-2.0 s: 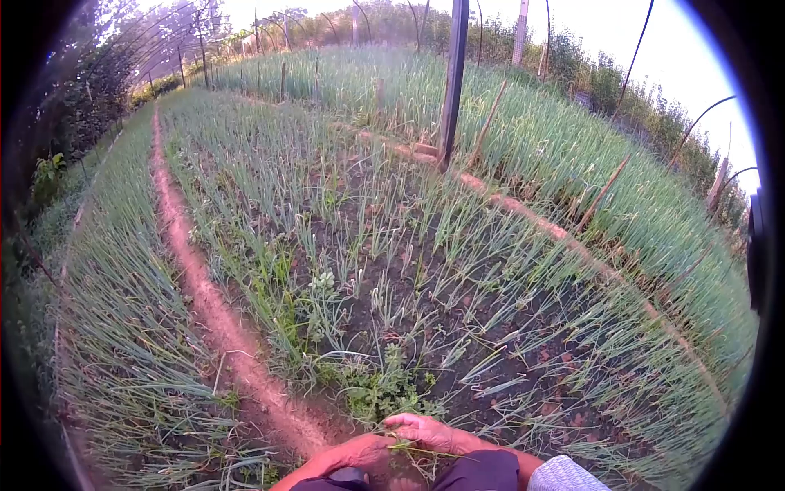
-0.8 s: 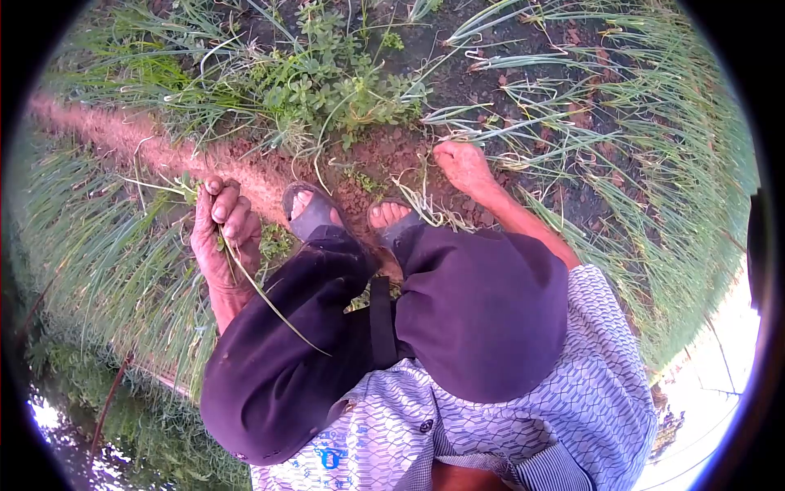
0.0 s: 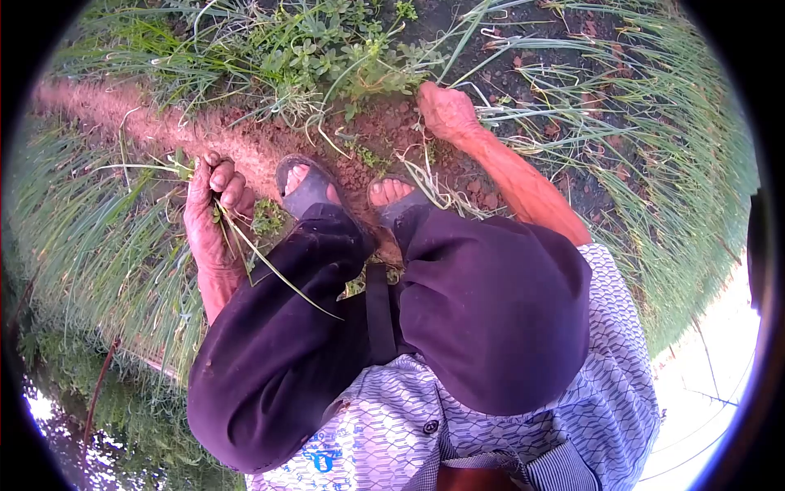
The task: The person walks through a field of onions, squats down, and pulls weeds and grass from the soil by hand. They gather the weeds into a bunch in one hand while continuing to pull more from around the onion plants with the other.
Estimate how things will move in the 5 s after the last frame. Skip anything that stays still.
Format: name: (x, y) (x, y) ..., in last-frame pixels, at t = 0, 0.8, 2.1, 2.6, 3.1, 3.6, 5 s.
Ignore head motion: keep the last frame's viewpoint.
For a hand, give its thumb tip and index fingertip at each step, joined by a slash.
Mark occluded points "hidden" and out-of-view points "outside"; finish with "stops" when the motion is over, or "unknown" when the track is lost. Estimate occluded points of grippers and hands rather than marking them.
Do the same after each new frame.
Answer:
bunch of weeds and grass: (213, 199) (229, 187) (237, 184) (240, 186) (243, 178) (238, 186) (251, 178)
left hand: (200, 165)/(212, 158) (220, 157)/(234, 153) (225, 156)/(239, 154) (229, 158)/(242, 156) (235, 149)/(248, 148) (229, 157)/(242, 157) (244, 148)/(258, 146)
right hand: (425, 101)/(429, 99) (440, 151)/(435, 146) (444, 158)/(459, 152) (473, 147)/(473, 149) (445, 152)/(454, 150) (450, 147)/(457, 151) (449, 160)/(452, 156)

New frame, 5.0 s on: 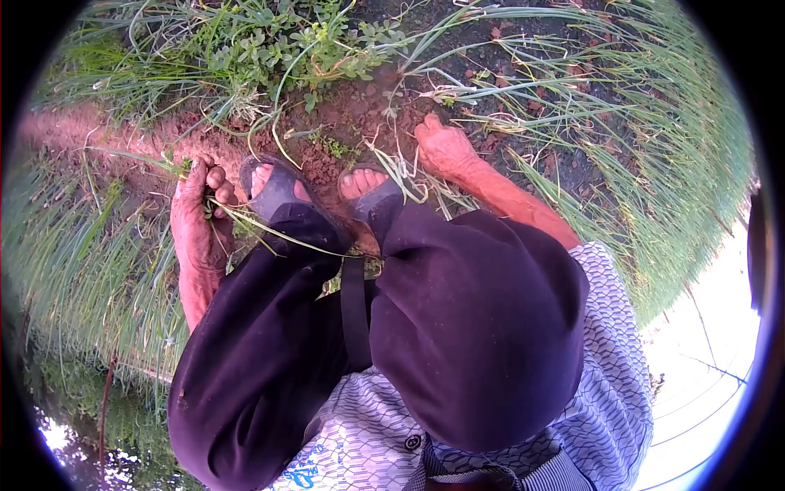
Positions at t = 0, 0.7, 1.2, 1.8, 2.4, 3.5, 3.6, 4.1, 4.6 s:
bunch of weeds and grass: (206, 194) (207, 196) (205, 196) (206, 196) (204, 201) (201, 219) (204, 219) (207, 212) (209, 213)
left hand: (194, 163)/(209, 158) (194, 166)/(208, 165) (193, 166)/(207, 165) (194, 165)/(207, 164) (192, 173)/(205, 172) (188, 193)/(201, 191) (189, 192)/(202, 190) (194, 183)/(207, 184) (198, 183)/(211, 182)
right hand: (424, 144)/(426, 138) (447, 110)/(449, 102) (424, 140)/(430, 138) (428, 131)/(430, 129) (401, 116)/(390, 98) (356, 97)/(358, 91) (356, 91)/(358, 86) (332, 149)/(331, 126) (330, 147)/(325, 122)

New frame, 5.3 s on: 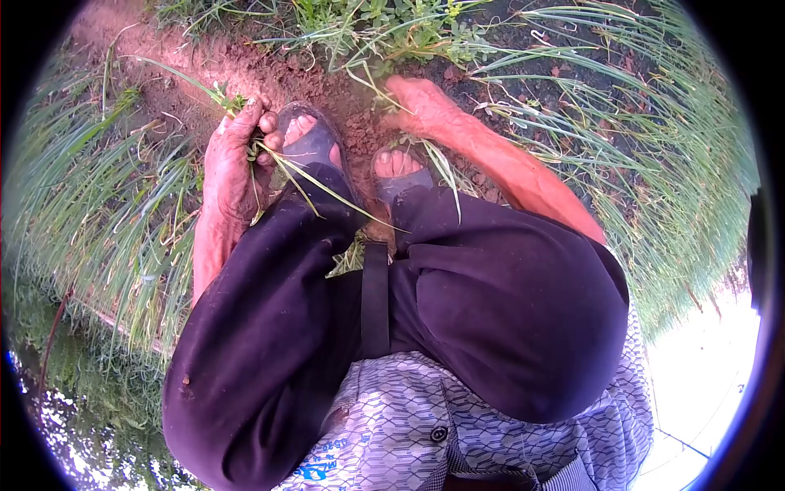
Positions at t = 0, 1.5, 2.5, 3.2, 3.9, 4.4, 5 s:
broad-leaved weed clump: (392, 22) (392, 22) (392, 22) (392, 22) (392, 22) (392, 22) (389, 5)
right hand: (389, 116)/(394, 95) (412, 96)/(414, 82) (400, 80)/(405, 60) (410, 81)/(412, 69) (409, 91)/(393, 74) (397, 56)/(400, 44) (410, 65)/(419, 54)

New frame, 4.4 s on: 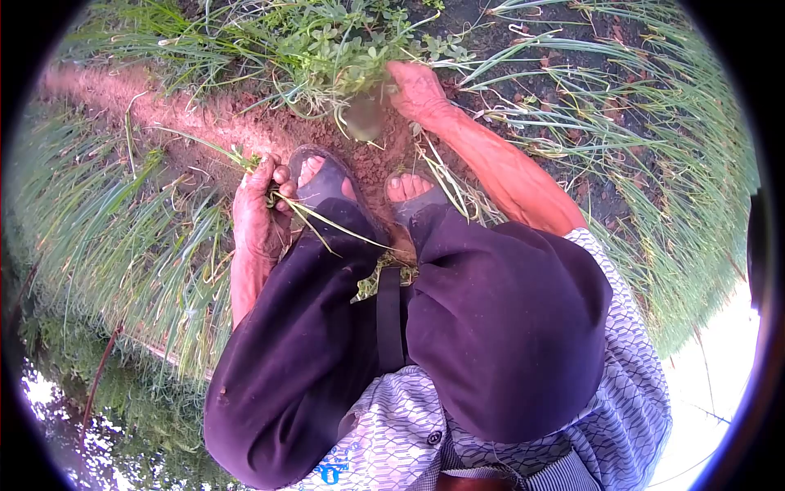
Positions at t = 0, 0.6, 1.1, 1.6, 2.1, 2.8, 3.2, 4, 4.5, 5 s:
bunch of weeds and grass: (270, 189) (268, 189) (265, 193) (264, 195) (269, 188) (270, 188) (268, 185) (118, 187) (186, 193) (218, 180)
broad-leaved weed clump: (353, 47) (358, 45) (330, 46) (354, 37) (325, 43) (297, 37) (320, 28) hidden hidden hidden
left hand: (265, 158)/(274, 162) (266, 158)/(275, 162) (261, 165)/(269, 169) (258, 165)/(267, 171) (265, 158)/(274, 164) (266, 159)/(275, 165) (266, 157)/(276, 160) (124, 207)/(129, 172) (180, 204)/(190, 187) (233, 180)/(239, 175)
right hand: (386, 86)/(386, 73) (398, 92)/(405, 79) (365, 88)/(366, 68) (379, 72)/(376, 58) (360, 83)/(360, 58) (351, 71)/(343, 63) (365, 53)/(353, 36) (239, 22)/(252, 23) (377, 36)/(385, 25) (378, 40)/(381, 31)

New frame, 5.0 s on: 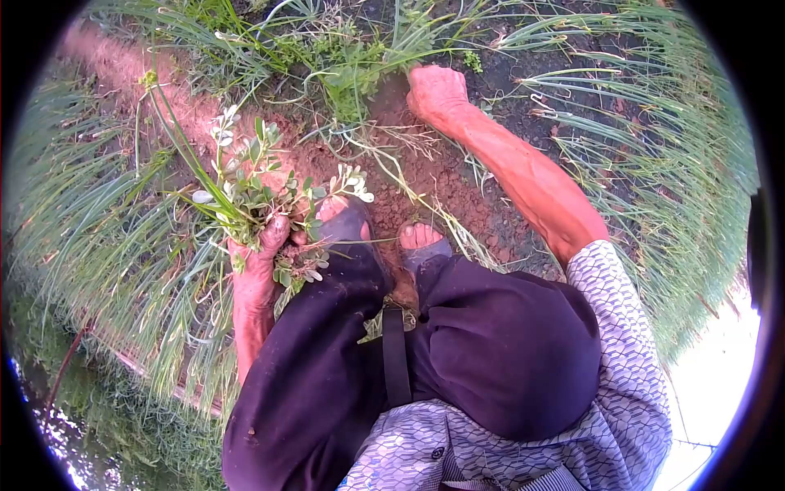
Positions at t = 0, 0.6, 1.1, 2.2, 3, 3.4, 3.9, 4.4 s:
bunch of weeds and grass: (260, 209) (273, 199) (284, 196) (288, 190) (288, 195) (294, 196) (249, 180) (167, 232)
left hand: (282, 214)/(279, 207) (302, 211)/(294, 200) (313, 212)/(306, 202) (319, 206)/(316, 201) (316, 209)/(309, 203) (322, 218)/(316, 209) (275, 200)/(240, 167) (127, 267)/(125, 245)
right hand: (420, 92)/(422, 83) (418, 94)/(414, 84) (414, 93)/(405, 73) (406, 96)/(399, 75) (408, 93)/(400, 75) (419, 59)/(421, 50) (298, 194)/(261, 189) (475, 63)/(472, 54)

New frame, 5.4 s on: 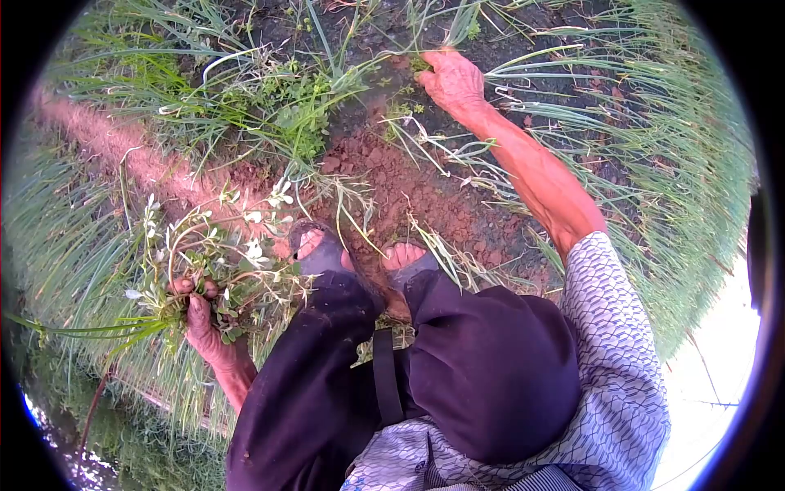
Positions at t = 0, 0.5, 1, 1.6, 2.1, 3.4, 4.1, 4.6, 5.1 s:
left hand: (189, 297)/(185, 283) (200, 298)/(194, 283) (202, 293)/(196, 281) (207, 294)/(198, 279) (205, 293)/(199, 280) (198, 299)/(191, 286) (200, 301)/(198, 286) (201, 297)/(200, 284) (200, 295)/(200, 285)
right hand: (422, 75)/(424, 59) (415, 68)/(420, 59) (378, 72)/(381, 60) (403, 89)/(395, 79) (401, 120)/(389, 113) (396, 112)/(391, 104) (355, 102)/(357, 92) (340, 116)/(331, 106) (320, 111)/(303, 103)

